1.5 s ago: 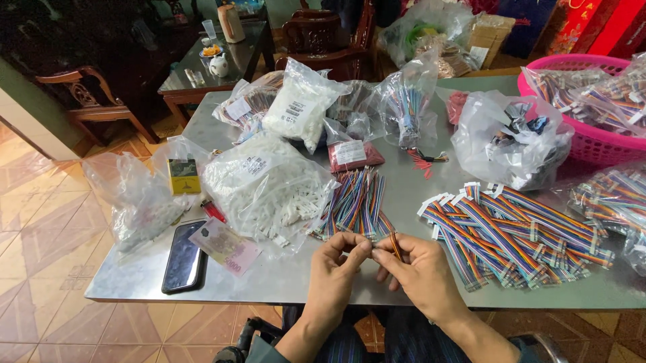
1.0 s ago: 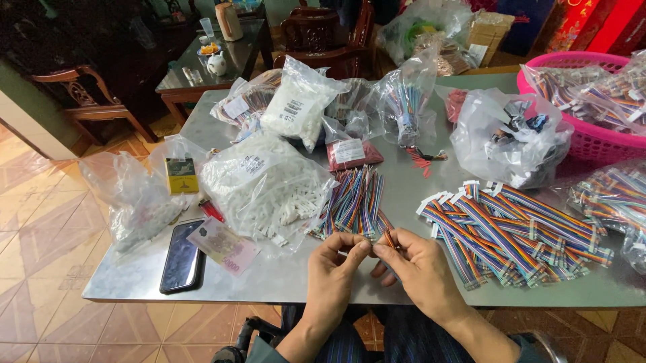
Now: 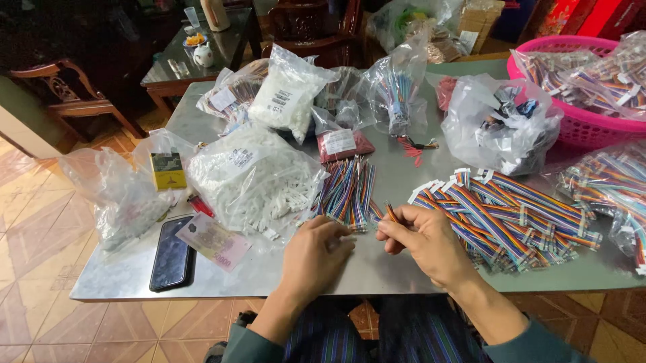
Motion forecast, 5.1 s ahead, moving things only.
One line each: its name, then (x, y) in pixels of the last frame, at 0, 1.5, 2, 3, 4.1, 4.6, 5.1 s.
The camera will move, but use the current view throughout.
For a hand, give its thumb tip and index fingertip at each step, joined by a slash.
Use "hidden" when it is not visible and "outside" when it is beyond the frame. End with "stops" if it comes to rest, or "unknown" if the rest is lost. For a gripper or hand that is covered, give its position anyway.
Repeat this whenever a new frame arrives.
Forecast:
rainbow ribbon cable: (391, 217) (379, 230) stops
left hand: (353, 241)/(352, 235) (353, 227)/(359, 220) (352, 227)/(358, 219) (357, 232)/(362, 221) stops
right hand: (381, 221)/(382, 235) (369, 236)/(367, 244) (368, 236)/(366, 243) (370, 238)/(375, 250) (369, 236)/(372, 249) (371, 235)/(374, 251) (368, 242)/(369, 252)

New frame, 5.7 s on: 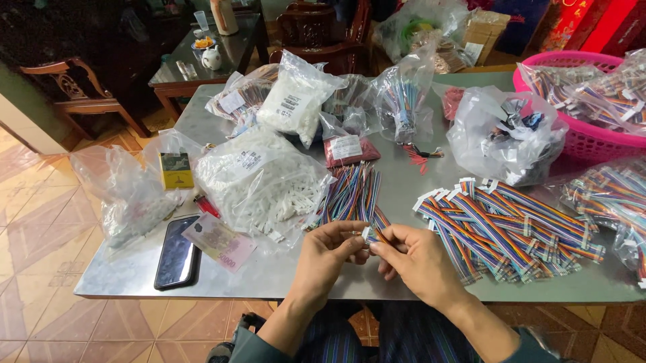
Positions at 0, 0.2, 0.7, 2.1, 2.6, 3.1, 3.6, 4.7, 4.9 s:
rainbow ribbon cable: (383, 239) (381, 240) (383, 240) (399, 273) (400, 277) (404, 274) (403, 276) (406, 277) (407, 279)
left hand: (364, 238)/(370, 227) (363, 238)/(369, 228) (365, 239)/(369, 230) (369, 243)/(369, 229) (369, 244)/(368, 230) (372, 247)/(372, 233) stops
right hand: (373, 245)/(375, 257) (371, 247)/(370, 257) (373, 246)/(374, 256) (373, 248)/(377, 258) (375, 248)/(388, 261) (374, 251)/(381, 262) (374, 254)/(396, 260) (375, 256)/(390, 260) (378, 260)/(391, 260)

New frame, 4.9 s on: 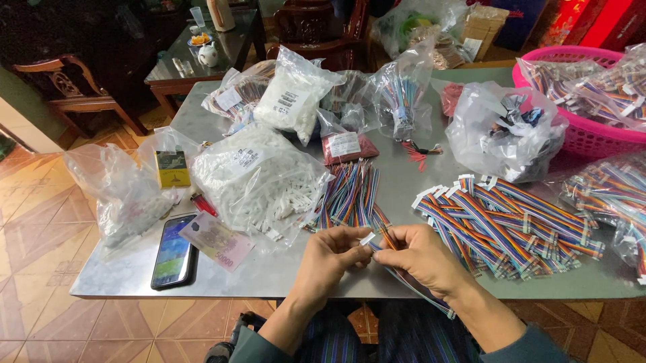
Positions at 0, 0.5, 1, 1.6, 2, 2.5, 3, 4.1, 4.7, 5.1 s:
rainbow ribbon cable: (406, 277) (384, 242) (384, 245) (381, 240) (379, 239) (379, 242) (401, 274) (396, 284) (391, 245) (383, 244)
small white plastic connector: (367, 238) (365, 234) (366, 234) (367, 232) (366, 232) (366, 231) (369, 238) hidden (389, 189) (391, 185)
left hand: (371, 249)/(373, 233) (356, 232)/(368, 230) (364, 236)/(363, 255) (362, 235)/(367, 250) (363, 235)/(369, 250) (363, 233)/(359, 253) (360, 235)/(360, 256) (364, 236)/(355, 257) (398, 283)/(396, 293) (389, 278)/(376, 288)
right hand: (377, 258)/(390, 258) (372, 247)/(379, 253) (371, 249)/(377, 259) (372, 244)/(376, 254) (373, 243)/(378, 256) (370, 243)/(375, 256) (372, 242)/(373, 251) (369, 250)/(376, 267) (405, 233)/(392, 237) (381, 273)/(379, 274)

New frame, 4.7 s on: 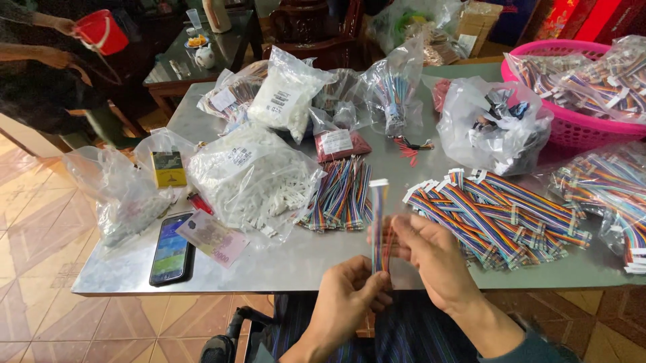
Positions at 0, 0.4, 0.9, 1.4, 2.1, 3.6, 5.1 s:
rainbow ribbon cable: (381, 237) (373, 237) (386, 247) (384, 274) (388, 284) (400, 284) (377, 249)
small white plastic connector: (378, 183) (380, 179) (387, 192) (351, 229) (347, 258) (359, 235) (363, 234)
left hand: (388, 274)/(386, 283) (379, 269)/(366, 279) (396, 291)/(376, 295) (372, 241)/(358, 221) (359, 236)/(357, 244) (354, 236)/(358, 229) (360, 239)/(359, 231)
right hand: (393, 225)/(381, 229) (372, 265)/(370, 265) (389, 225)/(385, 227) (372, 237)/(375, 249) (365, 246)/(370, 256) (373, 239)/(371, 245) (373, 238)/(370, 243)

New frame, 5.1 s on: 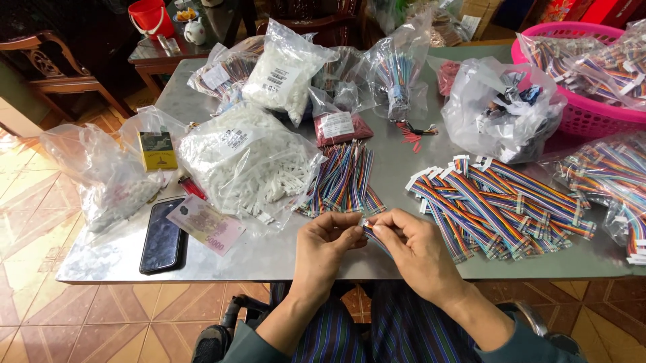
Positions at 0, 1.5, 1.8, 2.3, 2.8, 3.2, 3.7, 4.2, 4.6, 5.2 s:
rainbow ribbon cable: (380, 239) (407, 203) (442, 199) hidden hidden hidden hidden hidden hidden hidden
small white plastic connector: (364, 223) (387, 191) hidden hidden hidden hidden hidden hidden hidden hidden
rainbow ribbon cable: hidden hidden hidden (354, 173) (373, 201) (380, 214) (389, 222) (403, 241) (409, 256) (391, 285)
left hand: (362, 228)/(360, 220) (347, 218)/(340, 202) (335, 204)/(331, 193) (352, 211)/(352, 211) (369, 242)/(365, 254) (373, 246)/(372, 255) (375, 256)/(376, 267) (387, 280)/(388, 291) (388, 272)/(382, 271) (370, 237)/(366, 241)
right hand: (376, 227)/(372, 232) (404, 220)/(405, 214) (437, 209)/(436, 192) (411, 206)/(411, 203) (370, 238)/(371, 244) (367, 237)/(369, 238) (373, 233)/(370, 232) (395, 210)/(392, 211) (392, 219)/(392, 224) (363, 246)/(372, 261)

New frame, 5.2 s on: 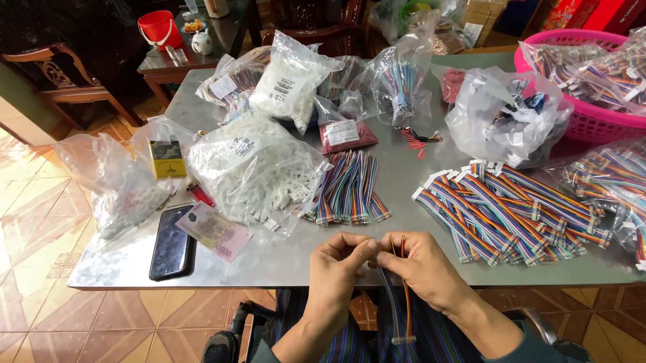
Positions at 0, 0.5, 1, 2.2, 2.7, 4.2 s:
rainbow ribbon cable: (398, 290) (400, 290) (381, 247) (405, 254) (401, 228) (390, 237)
small white plastic connector: hidden hidden hidden hidden (357, 222) (369, 231)
left hand: (376, 242)/(372, 247) (378, 245)/(373, 254) (361, 237)/(356, 242) (290, 216)/(284, 218) (360, 231)/(359, 215) (366, 227)/(373, 220)
right hand: (369, 252)/(378, 267) (372, 257)/(371, 266) (367, 243)/(364, 250) (382, 232)/(382, 244) (388, 229)/(388, 241) (381, 238)/(389, 254)

